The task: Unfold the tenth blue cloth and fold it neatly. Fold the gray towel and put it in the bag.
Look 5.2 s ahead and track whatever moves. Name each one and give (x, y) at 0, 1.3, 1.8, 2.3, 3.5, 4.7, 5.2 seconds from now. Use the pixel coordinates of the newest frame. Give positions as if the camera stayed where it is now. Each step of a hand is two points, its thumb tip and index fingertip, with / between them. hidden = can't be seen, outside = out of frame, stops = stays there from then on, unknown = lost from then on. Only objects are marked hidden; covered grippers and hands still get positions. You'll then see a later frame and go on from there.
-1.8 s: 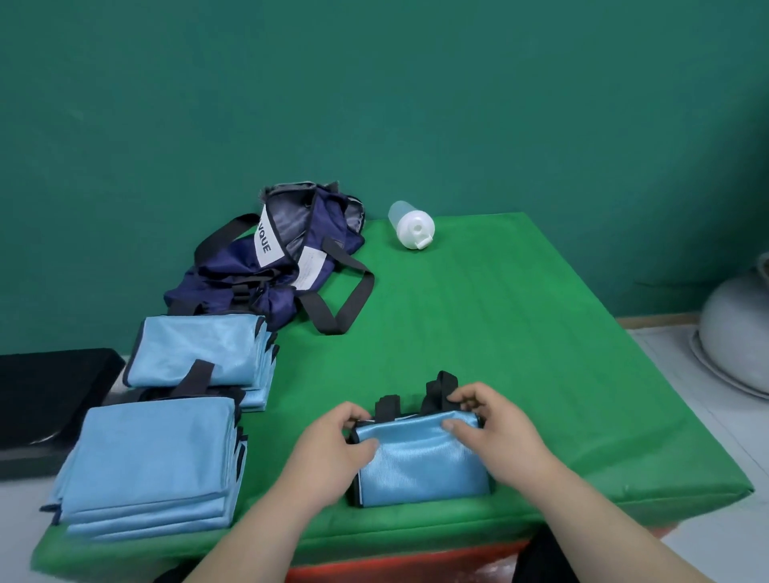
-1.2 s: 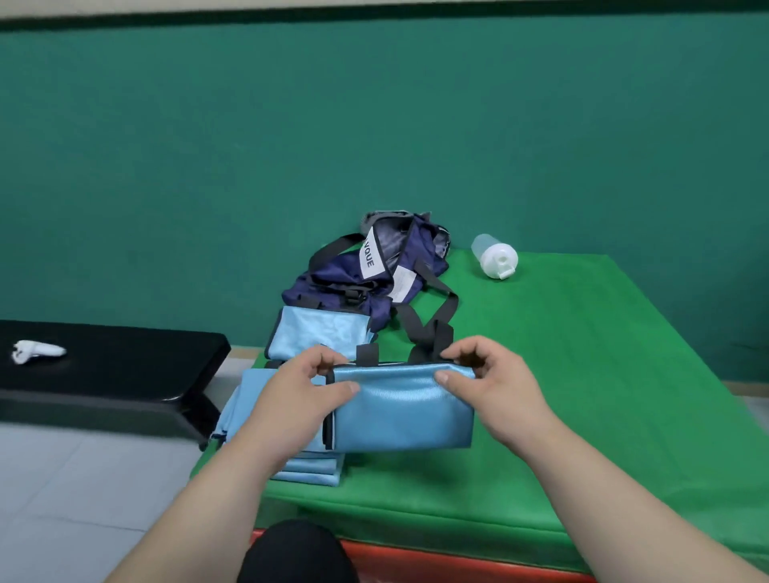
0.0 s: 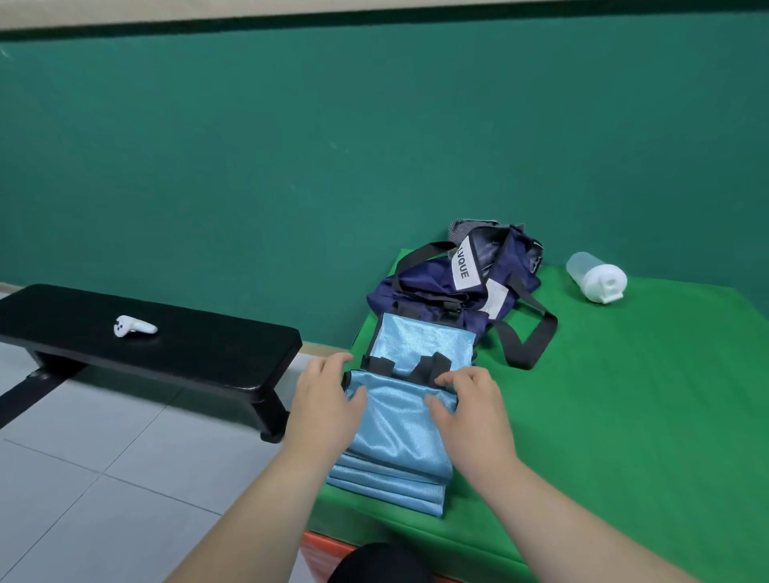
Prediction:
folded light blue cloth with black straps: (398, 421) (432, 413) stops
gray striped towel: (472, 227) (472, 227) (472, 227) (472, 227) (475, 233) (538, 186) (666, 242)
left hand: (361, 382)/(350, 356) (363, 398)/(354, 357) (441, 408)/(425, 351) (525, 314)/(501, 277) (504, 240)/(494, 223) (555, 206)/(544, 170) outside/(746, 63)
right hand: (428, 397)/(435, 384) (441, 419)/(436, 373) (509, 399)/(496, 349) (549, 323)/(552, 290) (511, 219)/(512, 237) (617, 163)/(598, 117) outside

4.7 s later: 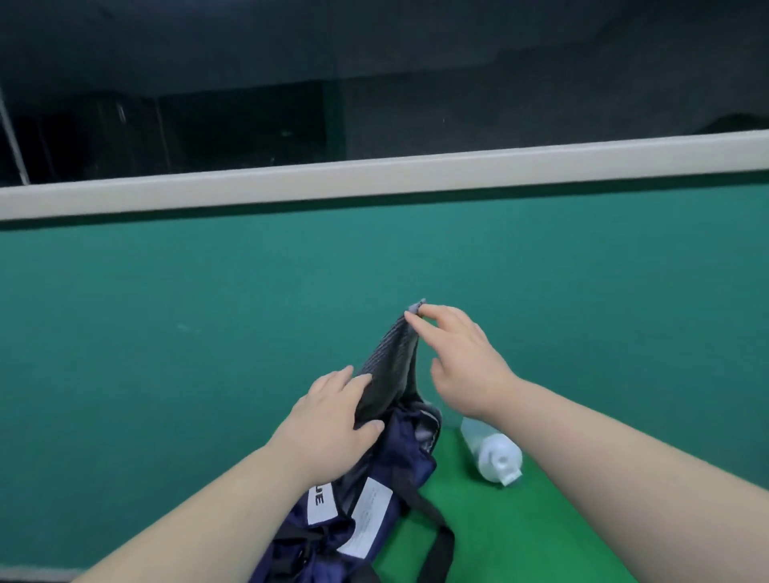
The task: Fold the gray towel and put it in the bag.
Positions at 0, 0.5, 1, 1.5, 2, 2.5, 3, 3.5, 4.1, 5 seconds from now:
gray striped towel: (392, 363) (531, 551) hidden outside outside outside (667, 366) outside outside outside
left hand: (382, 416)/(369, 365) (563, 519)/(453, 321) unknown
right hand: (441, 356)/(408, 308) (655, 315)/(504, 205) outside outside outside outside outside unknown

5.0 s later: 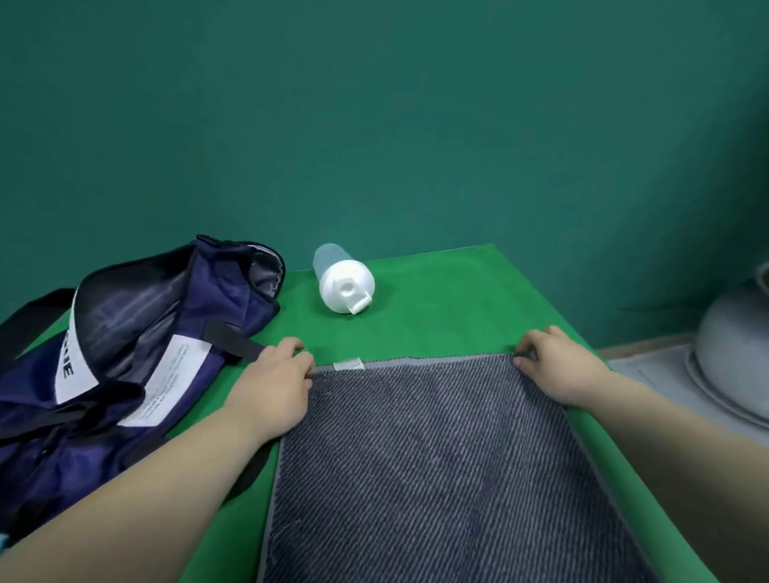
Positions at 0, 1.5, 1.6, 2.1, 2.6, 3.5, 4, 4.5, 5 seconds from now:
gray striped towel: (433, 475) hidden hidden hidden outside outside outside hidden hidden

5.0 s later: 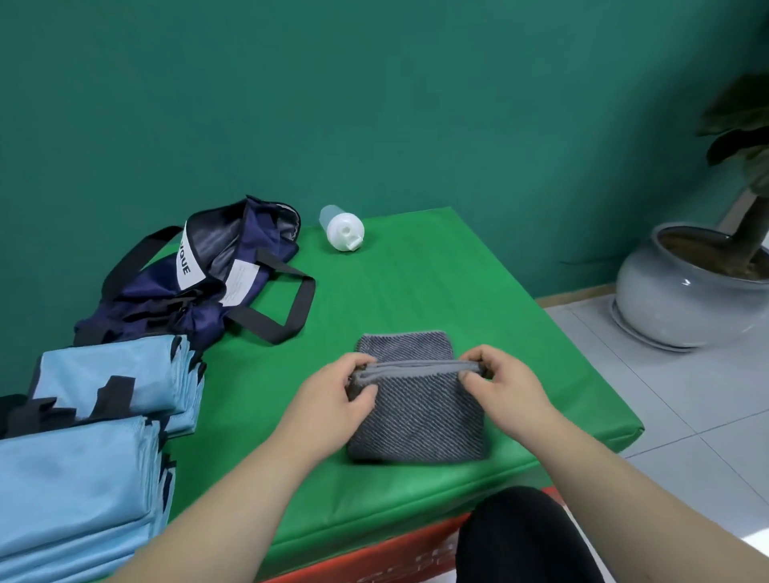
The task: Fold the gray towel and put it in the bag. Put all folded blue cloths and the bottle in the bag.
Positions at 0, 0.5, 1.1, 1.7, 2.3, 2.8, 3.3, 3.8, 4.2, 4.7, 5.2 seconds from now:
gray striped towel: (417, 403) (410, 378) (418, 355) (458, 289) (461, 283) (463, 274) stops
navy duffel bag: (196, 280) (196, 280) (196, 280) (196, 280) (196, 280) (196, 280) (187, 279) (193, 276) (202, 217) (223, 147) (380, 228)
left hand: (374, 387)/(381, 367) (389, 338)/(385, 321) (411, 350)/(405, 320) (454, 281)/(442, 263) (441, 287)/(425, 268) (270, 293)/(259, 279) (232, 283)/(221, 271) (209, 275)/(207, 274) (138, 171)/(136, 172) (123, 63)/(125, 75) (280, 85)/(270, 86)
right hand: (462, 377)/(458, 373) (426, 325)/(439, 311) (420, 344)/(425, 311) (462, 278)/(456, 258) (461, 274)/(461, 254) (316, 280)/(303, 257) (254, 242)/(230, 227) (264, 212)/(261, 215) (236, 123)/(234, 121) (251, 2)/outside (450, 49)/(450, 43)

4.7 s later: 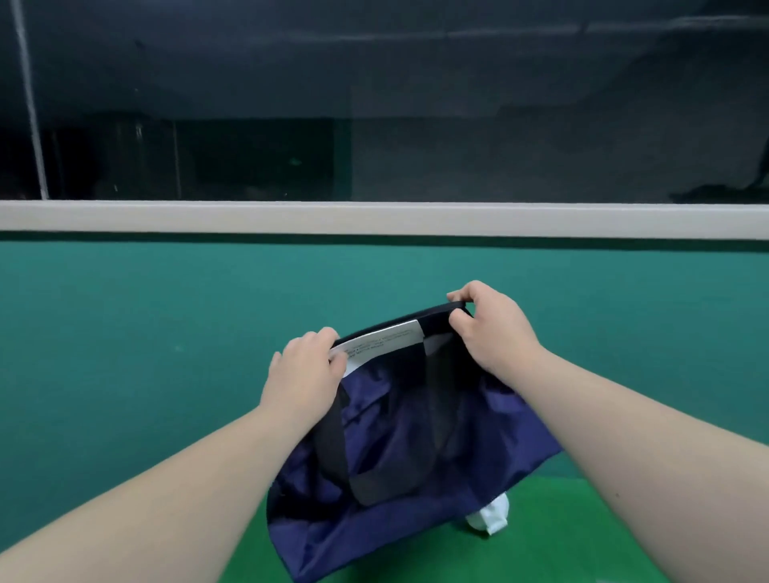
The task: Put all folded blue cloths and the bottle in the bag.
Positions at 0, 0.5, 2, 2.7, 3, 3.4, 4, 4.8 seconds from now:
navy duffel bag: (402, 445) outside outside outside outside outside outside outside
left hand: (333, 348)/(330, 356) (522, 450)/(510, 452) outside outside outside outside outside outside
right hand: (457, 308)/(453, 302) (761, 427)/(743, 405) unknown

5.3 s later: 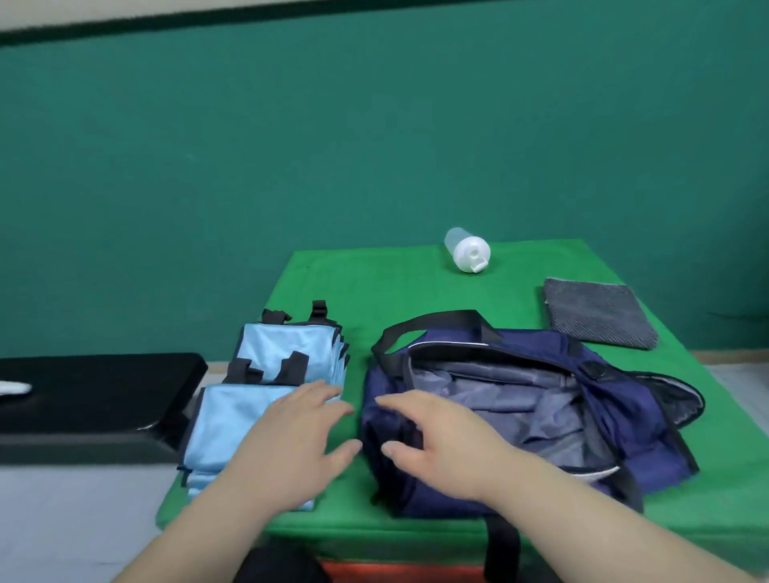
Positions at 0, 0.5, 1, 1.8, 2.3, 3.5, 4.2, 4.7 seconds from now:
folded light blue cloth with black straps: (234, 426) (234, 426) (246, 435) (250, 454) (248, 459) (390, 373) (475, 397) (484, 397)
stack of folded light blue cloths: (231, 450) (231, 450) (253, 460) (258, 476) (256, 479) (391, 393) (471, 417) (482, 416)
left hand: (361, 443)/(353, 411) (199, 430)/(214, 413) (203, 440)/(212, 423) (204, 473)/(216, 443) (198, 480)/(212, 448) (336, 389)/(342, 357) (432, 407)/(441, 378) (442, 402)/(452, 384)
right hand: (383, 442)/(374, 390) (293, 438)/(290, 409) (289, 440)/(286, 423) (295, 455)/(293, 431) (296, 463)/(290, 435) (442, 387)/(437, 355) (511, 417)/(508, 389) (524, 406)/(519, 388)

